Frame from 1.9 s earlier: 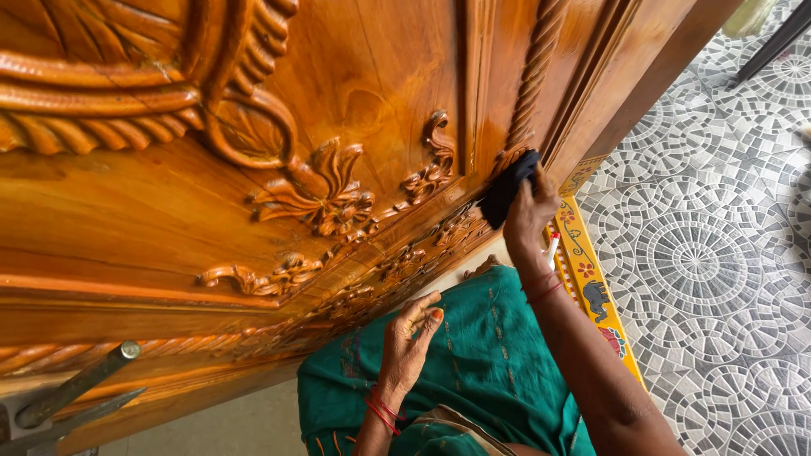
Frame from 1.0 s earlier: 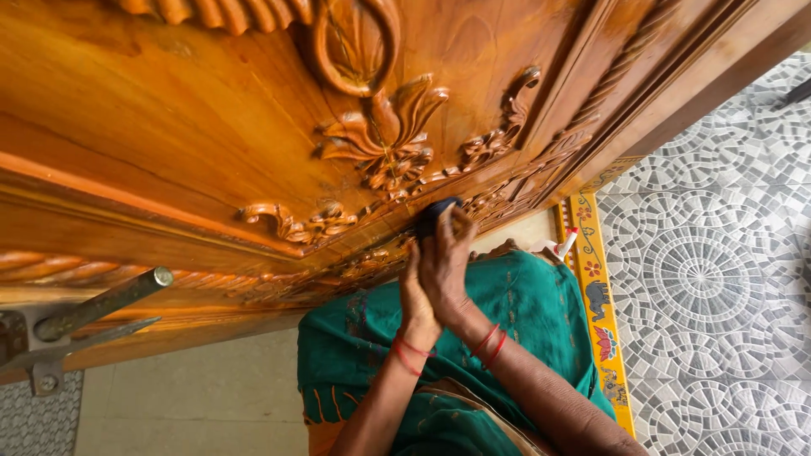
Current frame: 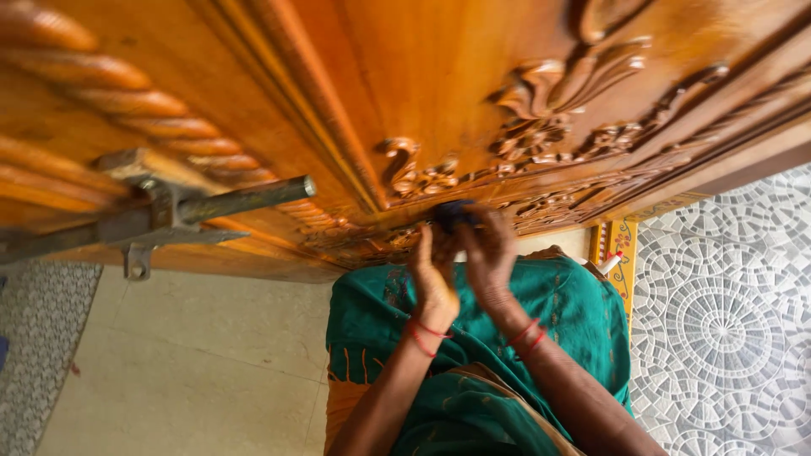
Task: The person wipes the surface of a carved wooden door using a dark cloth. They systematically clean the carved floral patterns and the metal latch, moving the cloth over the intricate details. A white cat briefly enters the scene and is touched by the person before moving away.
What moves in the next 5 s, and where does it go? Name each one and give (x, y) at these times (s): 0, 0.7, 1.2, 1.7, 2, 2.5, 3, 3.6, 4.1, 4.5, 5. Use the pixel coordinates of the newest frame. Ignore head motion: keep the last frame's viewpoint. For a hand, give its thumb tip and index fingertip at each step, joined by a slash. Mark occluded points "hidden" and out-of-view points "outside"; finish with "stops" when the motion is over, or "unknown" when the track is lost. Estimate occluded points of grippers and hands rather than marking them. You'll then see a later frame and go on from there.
dark cloth: (451, 215) (376, 237) (326, 248) (339, 240) (308, 252) (406, 231) (483, 217) (538, 211) (540, 213) (572, 211) (594, 212)
left hand: (420, 229)/(435, 225) (359, 253)/(370, 246) (312, 260)/(327, 258) (334, 257)/(340, 249) (303, 262)/(308, 256) (390, 241)/(395, 235) (471, 222)/(468, 226) (526, 217)/(525, 217) (526, 218)/(526, 216) (558, 213)/(564, 212) (573, 219)/(567, 214)
right hand: (460, 226)/(468, 209) (384, 247)/(386, 234) (333, 264)/(331, 247) (345, 249)/(349, 239) (315, 262)/(318, 251) (413, 239)/(416, 234) (487, 223)/(492, 222) (542, 217)/(547, 220) (548, 218)/(551, 215) (575, 218)/(578, 217) (617, 208)/(621, 212)

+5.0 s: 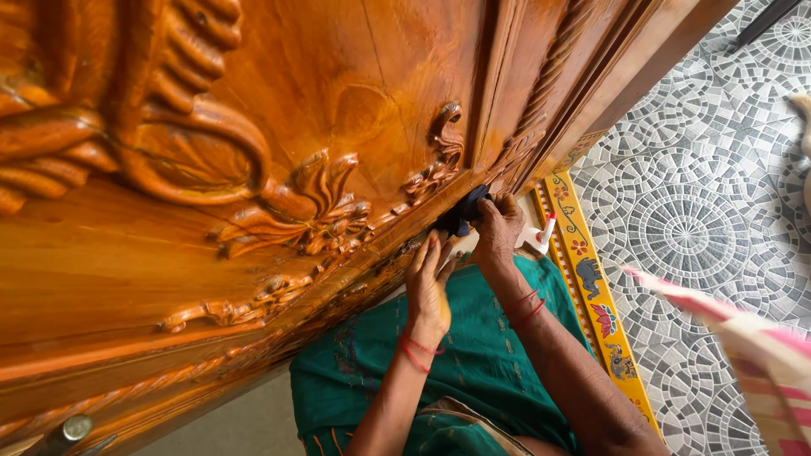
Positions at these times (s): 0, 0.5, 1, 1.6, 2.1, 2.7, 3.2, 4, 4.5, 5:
dark cloth: (464, 212) (471, 198) (491, 194) (483, 187) (443, 195) (414, 216) (392, 233) (309, 344) (189, 330) (219, 236)
left hand: (431, 242)/(434, 230) (405, 271)/(417, 262) (358, 299)/(373, 287) (363, 312)/(377, 300) (368, 321)/(375, 307) (362, 338)/(373, 323) (360, 350)/(371, 333) (298, 408)/(313, 337) (193, 360)/(99, 345) (204, 272)/(160, 238)
right hand: (482, 199)/(487, 201) (497, 185)/(501, 188) (507, 180)/(510, 181) (500, 169)/(507, 163) (462, 180)/(468, 163) (429, 207)/(438, 190) (398, 228)/(401, 210) (314, 363)/(306, 332) (436, 318)/(433, 301) (442, 307)/(437, 299)

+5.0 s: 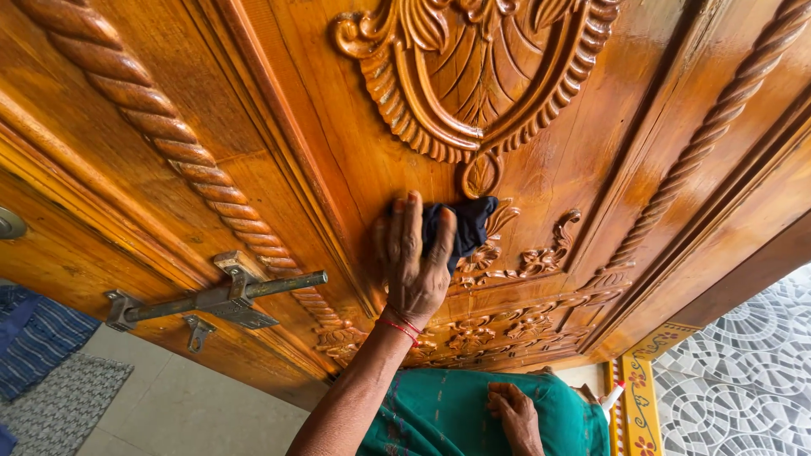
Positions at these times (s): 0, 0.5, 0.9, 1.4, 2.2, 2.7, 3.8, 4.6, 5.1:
dark cloth: (460, 228) (455, 237) (443, 230) (451, 248) (466, 262) (457, 306) (461, 283) (462, 277) (464, 283)
left hand: (434, 243)/(447, 215) (443, 243)/(443, 213) (431, 246)/(434, 213) (431, 259)/(451, 229) (457, 279)/(469, 245) (456, 335)/(456, 291) (438, 303)/(432, 281) (436, 297)/(431, 272) (439, 300)/(437, 279)
right hand: (495, 394)/(492, 387) (499, 394)/(494, 390) (504, 397)/(499, 392) (506, 400)/(500, 395) (503, 400)/(499, 395) (471, 324)/(466, 293) (456, 287)/(469, 272) (463, 285)/(481, 271) (464, 290)/(479, 282)

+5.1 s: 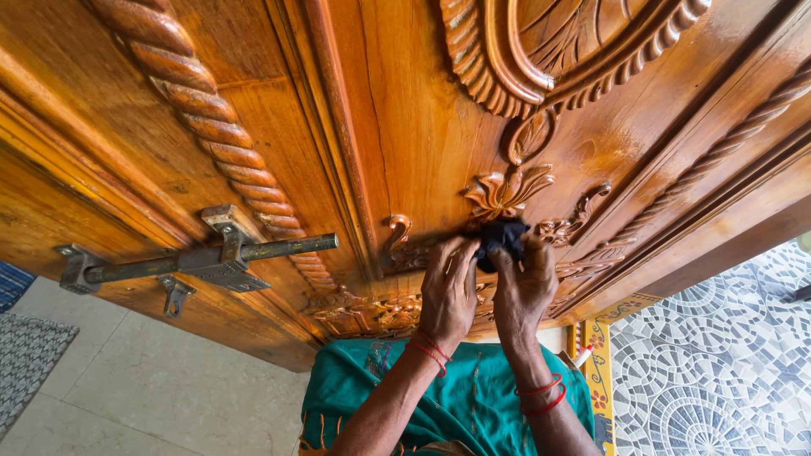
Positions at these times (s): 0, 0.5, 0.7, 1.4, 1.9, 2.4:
dark cloth: (501, 241) (492, 240) (490, 234) (422, 254) (380, 256) (371, 275)
left hand: (473, 259)/(474, 237) (465, 258)/(467, 234) (457, 256)/(460, 228) (401, 268)/(397, 249) (363, 277)/(355, 261) (316, 296)/(282, 265)
right hand: (496, 248)/(514, 240) (489, 244)/(503, 238) (488, 241)/(502, 241) (425, 255)/(435, 253) (385, 266)/(388, 252) (383, 274)/(385, 264)

